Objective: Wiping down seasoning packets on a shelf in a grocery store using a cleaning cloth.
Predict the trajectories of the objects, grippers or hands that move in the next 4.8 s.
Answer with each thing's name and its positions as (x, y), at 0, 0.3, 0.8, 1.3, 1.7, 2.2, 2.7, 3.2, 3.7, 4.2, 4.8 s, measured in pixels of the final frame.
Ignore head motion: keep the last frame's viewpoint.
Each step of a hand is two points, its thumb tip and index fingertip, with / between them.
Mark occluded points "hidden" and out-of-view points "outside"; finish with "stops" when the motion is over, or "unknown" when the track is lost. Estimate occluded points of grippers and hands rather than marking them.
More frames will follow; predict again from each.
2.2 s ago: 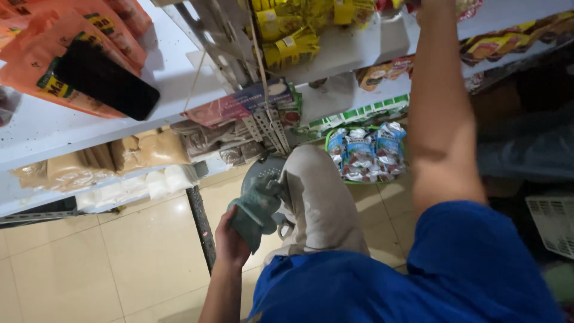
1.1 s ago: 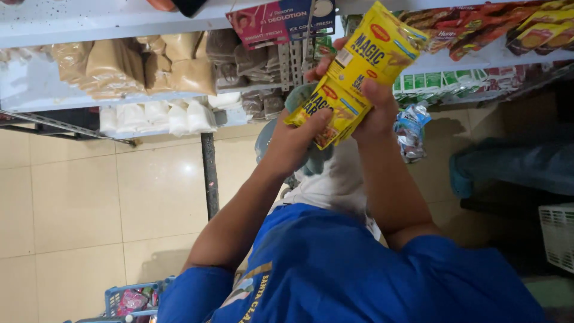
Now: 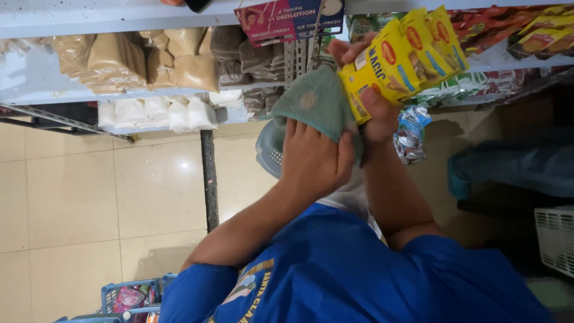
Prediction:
bunch of yellow seasoning packets: (395, 67) (403, 65) (406, 78) (403, 82) (398, 85) (390, 101) (386, 98) (378, 74) (398, 51) (391, 59) (374, 64)
grey-green cleaning cloth: (318, 106) (327, 116) (318, 113) (310, 110) (306, 109) (322, 90) (314, 81) (289, 71) (319, 77) (320, 111) (282, 97)
left hand: (350, 137)/(340, 111) (364, 160)/(360, 127) (350, 152)/(344, 119) (337, 144)/(335, 107) (320, 156)/(332, 133) (316, 116)/(333, 109) (321, 114)/(335, 96) (340, 121)/(341, 101) (350, 130)/(347, 102) (349, 150)/(349, 114) (279, 114)/(293, 102)
right hand: (363, 93)/(371, 37) (379, 84)/(396, 29) (393, 87)/(413, 38) (409, 94)/(422, 42) (375, 95)/(400, 47) (338, 112)/(371, 63) (345, 124)/(354, 65) (384, 96)/(374, 44) (396, 74)/(392, 46) (418, 69)/(403, 37) (391, 72)/(385, 34)

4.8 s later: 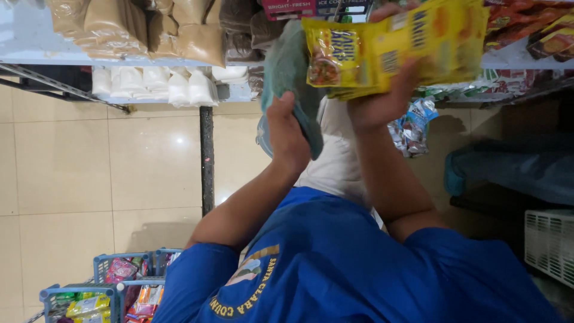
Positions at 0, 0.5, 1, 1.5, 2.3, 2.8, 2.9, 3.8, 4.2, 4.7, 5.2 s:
bunch of yellow seasoning packets: (393, 50) (398, 39) (378, 42) (381, 44) (367, 45) (377, 38) (374, 38) (354, 52) (351, 43) (349, 41) (377, 29)
grey-green cleaning cloth: (291, 81) (313, 99) (313, 95) (314, 100) (274, 38) (312, 94) (317, 100) (289, 88) (307, 111) (316, 124) (325, 112)
left hand: (286, 98)/(302, 87) (271, 98)/(288, 90) (282, 79)/(301, 69) (290, 90)/(293, 82) (331, 92)/(341, 69) (312, 114)/(321, 88) (306, 112)/(322, 94) (264, 90)/(268, 82) (275, 74)/(304, 52) (298, 73)/(311, 61) (274, 84)/(324, 64)
right hand: (410, 60)/(409, 18) (417, 49)/(405, 9) (350, 58)/(349, 51) (353, 62)/(350, 58) (354, 60)/(347, 48) (390, 37)/(378, 14) (381, 40)/(372, 20) (352, 64)/(342, 43) (340, 51)/(340, 16) (346, 41)/(348, 13) (384, 38)/(379, 23)

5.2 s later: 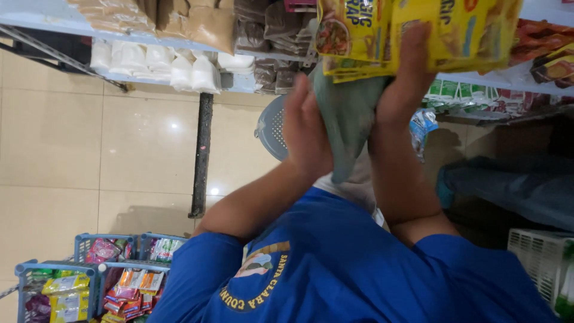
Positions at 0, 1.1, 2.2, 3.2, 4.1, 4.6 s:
bunch of yellow seasoning packets: (408, 34) (384, 38) (382, 36) (372, 55) (374, 64) (359, 80)
grey-green cleaning cloth: (345, 112) (318, 98) (316, 93) (318, 131) (323, 146) hidden
left hand: (299, 78)/(350, 63) (333, 126)/(325, 76) (281, 91)/(324, 67) (308, 89)/(328, 90) (280, 95)/(323, 88) (342, 90)/(351, 71)
right hand: (415, 44)/(410, 28) (416, 42)/(398, 6) (411, 44)/(388, 11) (365, 65)/(367, 11) (391, 65)/(375, 16) (372, 75)/(356, 45)

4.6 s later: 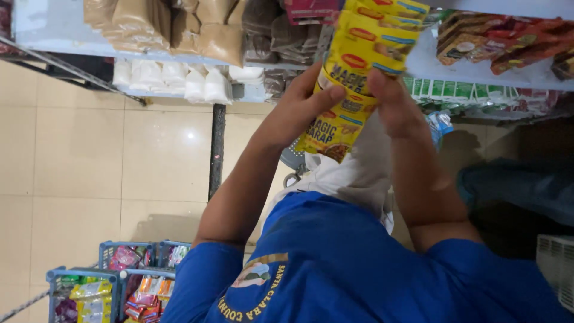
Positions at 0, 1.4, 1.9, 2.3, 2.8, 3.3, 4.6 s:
bunch of yellow seasoning packets: (357, 83) (377, 80) (349, 152) (361, 94) (341, 137) (323, 160) (346, 149)
grey-green cleaning cloth: hidden (280, 90) (314, 99) (283, 103) (303, 128) (289, 142) (308, 126)
left hand: (339, 92)/(348, 74) (283, 109)/(279, 88) (313, 135)/(310, 93) (294, 130)/(296, 112) (326, 156)/(312, 142) (307, 168)/(300, 156) (324, 165)/(322, 150)
right hand: (370, 77)/(354, 48) (370, 95)/(360, 65) (337, 144)/(331, 115) (340, 117)/(348, 80) (323, 170)/(322, 136) (311, 187)/(306, 153) (333, 184)/(332, 147)

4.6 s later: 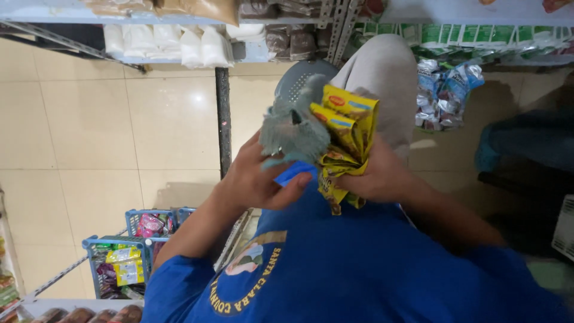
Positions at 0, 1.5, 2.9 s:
bunch of yellow seasoning packets: (345, 144) (326, 156) (388, 99)
grey-green cleaning cloth: (294, 130) (298, 111) hidden
left hand: (313, 176)/(311, 157) (306, 151)/(310, 130) (349, 102)/(361, 92)
right hand: (331, 184)/(330, 142) (323, 180)/(317, 157) (445, 86)/(404, 68)

